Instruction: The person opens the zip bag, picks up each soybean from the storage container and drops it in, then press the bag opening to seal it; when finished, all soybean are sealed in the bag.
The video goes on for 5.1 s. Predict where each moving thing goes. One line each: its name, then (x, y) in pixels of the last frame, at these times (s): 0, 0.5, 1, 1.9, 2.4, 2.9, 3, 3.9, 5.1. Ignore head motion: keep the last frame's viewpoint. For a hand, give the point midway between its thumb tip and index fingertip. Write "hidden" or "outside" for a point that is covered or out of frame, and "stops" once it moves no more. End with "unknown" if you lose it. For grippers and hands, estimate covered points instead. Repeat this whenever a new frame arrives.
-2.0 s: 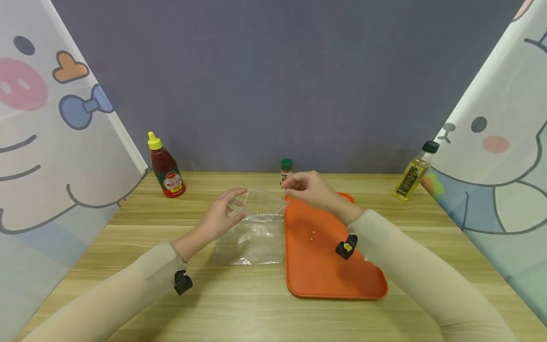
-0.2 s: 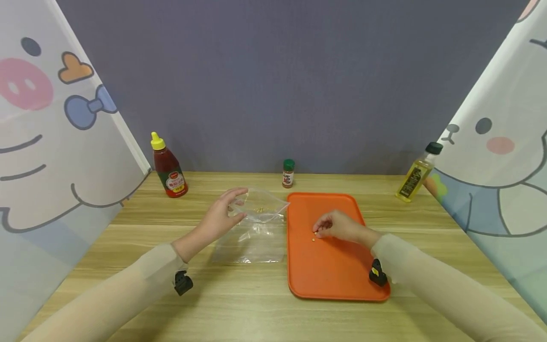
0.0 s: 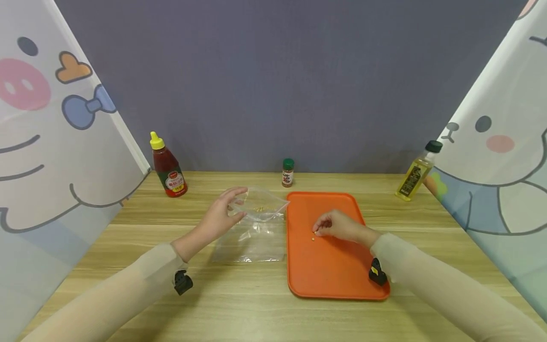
small yellow soybean: (315, 232) (315, 231) (315, 218) (273, 191) (260, 193) hidden hidden hidden hidden
right hand: (316, 237) (317, 235) (315, 220) (272, 193) (259, 195) (277, 197) (282, 199) (313, 232) (314, 246)

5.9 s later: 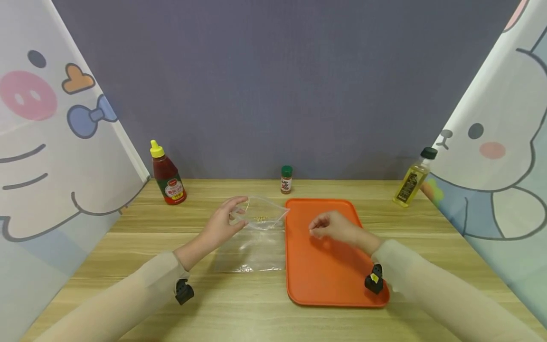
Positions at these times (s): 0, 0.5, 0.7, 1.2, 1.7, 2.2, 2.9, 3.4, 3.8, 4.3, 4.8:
small yellow soybean: (311, 234) (302, 211) (295, 207) (275, 199) (263, 203) (265, 202) hidden hidden hidden hidden hidden
left hand: (244, 213) (244, 212) (245, 212) (246, 212) (245, 212) (245, 212) (244, 212) (243, 211) (243, 209) (237, 205) (225, 203)
right hand: (311, 235) (302, 215) (295, 209) (274, 201) (261, 205) (263, 203) (275, 199) (284, 210) (285, 212) (286, 208) (286, 205)

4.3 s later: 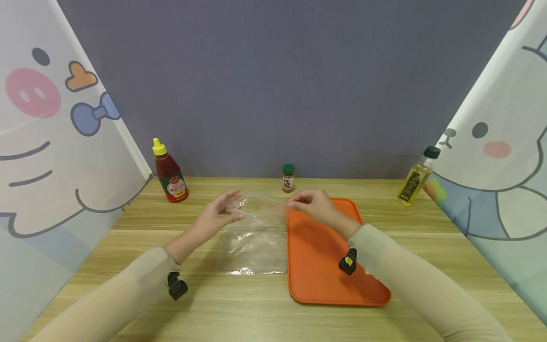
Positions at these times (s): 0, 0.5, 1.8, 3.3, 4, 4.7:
left hand: (239, 204) (226, 202) (220, 199) (227, 195) (275, 195) (274, 200)
right hand: (288, 207) (287, 204) (284, 197) (284, 198) (276, 198) (277, 199)

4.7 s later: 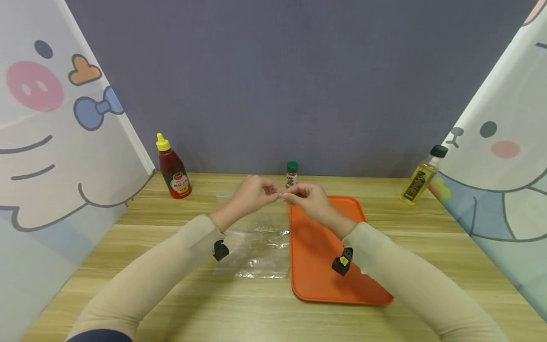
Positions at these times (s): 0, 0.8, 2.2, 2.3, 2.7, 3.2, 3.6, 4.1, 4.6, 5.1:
left hand: (279, 198) (274, 198) (261, 199) (260, 199) (255, 199) (248, 198) (245, 198) (243, 199) (241, 199) (235, 198)
right hand: (282, 197) (285, 198) (289, 198) (289, 198) (290, 198) (291, 197) stops

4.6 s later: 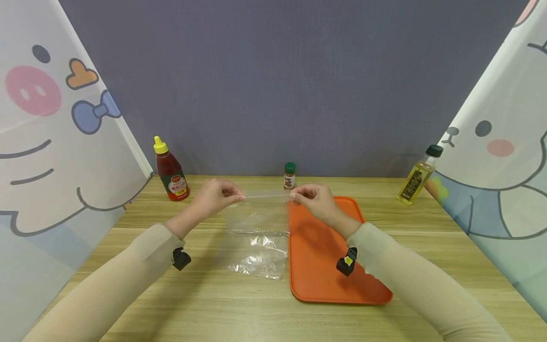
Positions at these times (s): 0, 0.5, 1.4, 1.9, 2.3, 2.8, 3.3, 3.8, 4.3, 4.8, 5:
clear plastic zip bag: (257, 236) (257, 235) (257, 234) (257, 234) (255, 234) (252, 230) (242, 233) (239, 234) stops
left hand: (238, 200) (233, 199) (224, 198) (220, 198) (217, 195) (215, 190) (206, 190) (208, 189) (210, 194) (213, 197) (212, 199)
right hand: (291, 197) (291, 196) (291, 195) (292, 195) (291, 194) (287, 191) (277, 194) (272, 194) (271, 197) (273, 201) (272, 204)

